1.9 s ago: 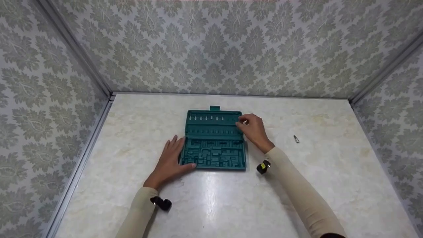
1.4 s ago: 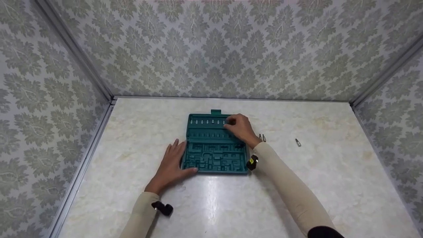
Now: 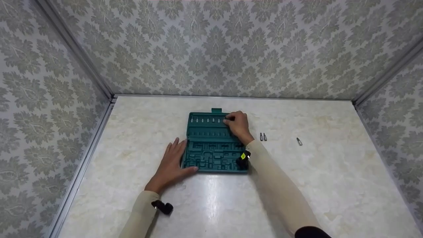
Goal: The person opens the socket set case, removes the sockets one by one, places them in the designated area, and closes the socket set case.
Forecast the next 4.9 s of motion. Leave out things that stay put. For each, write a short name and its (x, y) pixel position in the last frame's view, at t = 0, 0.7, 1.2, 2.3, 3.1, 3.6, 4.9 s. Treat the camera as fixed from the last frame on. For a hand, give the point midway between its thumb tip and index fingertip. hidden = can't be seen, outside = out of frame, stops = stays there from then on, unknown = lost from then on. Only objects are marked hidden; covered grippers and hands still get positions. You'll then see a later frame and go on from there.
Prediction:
small metal bit socket: (225, 120) (242, 118) (256, 124) (274, 135) (268, 136) (268, 137) hidden
right hand: (221, 118) (237, 118) (251, 123) (269, 135) (264, 135) (264, 134) (243, 127)

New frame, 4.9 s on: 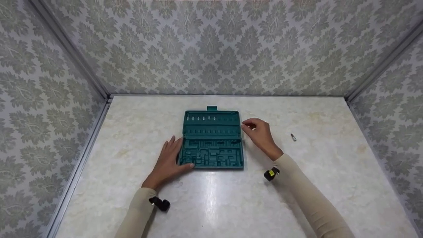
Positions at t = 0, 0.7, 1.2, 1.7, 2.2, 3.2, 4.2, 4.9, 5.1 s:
small metal bit socket: (214, 118) (214, 118) (214, 118) (214, 118) (214, 117) (227, 113) (259, 124) (270, 131) (268, 132)
right hand: (238, 123) (215, 118) (209, 118) (209, 117) (210, 117) (222, 114) (254, 124) (265, 131) (264, 133)

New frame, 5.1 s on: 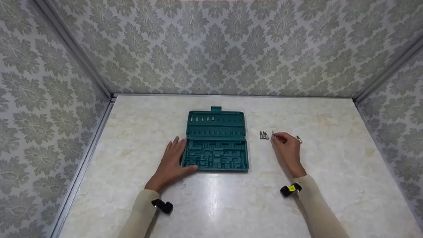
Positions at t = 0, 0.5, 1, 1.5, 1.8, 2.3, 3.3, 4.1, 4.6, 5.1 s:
small metal bit socket: (213, 118) (213, 118) (213, 118) (213, 118) (213, 118) (213, 118) (213, 118) (213, 118) (213, 117) (225, 113)
right hand: (269, 134) (266, 134) (266, 134) (262, 128) (248, 124) (228, 120) (209, 117) (210, 116) (210, 117) (220, 113)

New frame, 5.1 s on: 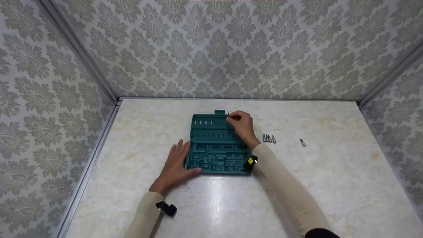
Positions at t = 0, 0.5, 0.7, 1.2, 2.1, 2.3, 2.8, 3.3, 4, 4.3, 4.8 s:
small metal bit socket: (228, 116) (238, 123) (240, 124) (247, 129) (270, 136) (275, 137) (280, 139) stops
right hand: (224, 116) (233, 122) (236, 124) (242, 129) (264, 136) (269, 137) (274, 140) (273, 139) (274, 136) (272, 132) (253, 128)

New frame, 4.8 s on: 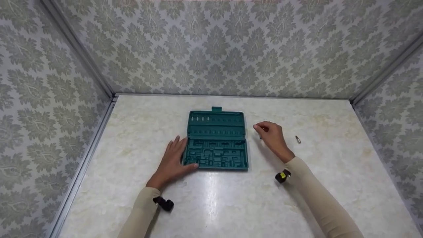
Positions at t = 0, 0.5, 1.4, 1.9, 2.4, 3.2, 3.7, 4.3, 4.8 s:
small metal bit socket: (208, 119) (208, 119) (208, 119) (208, 119) (208, 118) (209, 118) (208, 117) (210, 115) (218, 118)
right hand: (250, 124) (232, 121) (210, 118) (204, 118) (204, 120) (204, 116) (204, 117) (205, 114) (214, 119)

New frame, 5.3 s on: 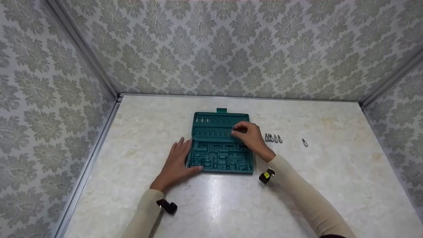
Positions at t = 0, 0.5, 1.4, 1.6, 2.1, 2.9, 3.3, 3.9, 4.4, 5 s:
small metal bit socket: (233, 130) (249, 136) (282, 139) stops
right hand: (228, 129) (244, 135) (277, 139) (279, 140) (280, 139) (280, 137) (277, 134) (256, 132) (238, 128) (221, 124)

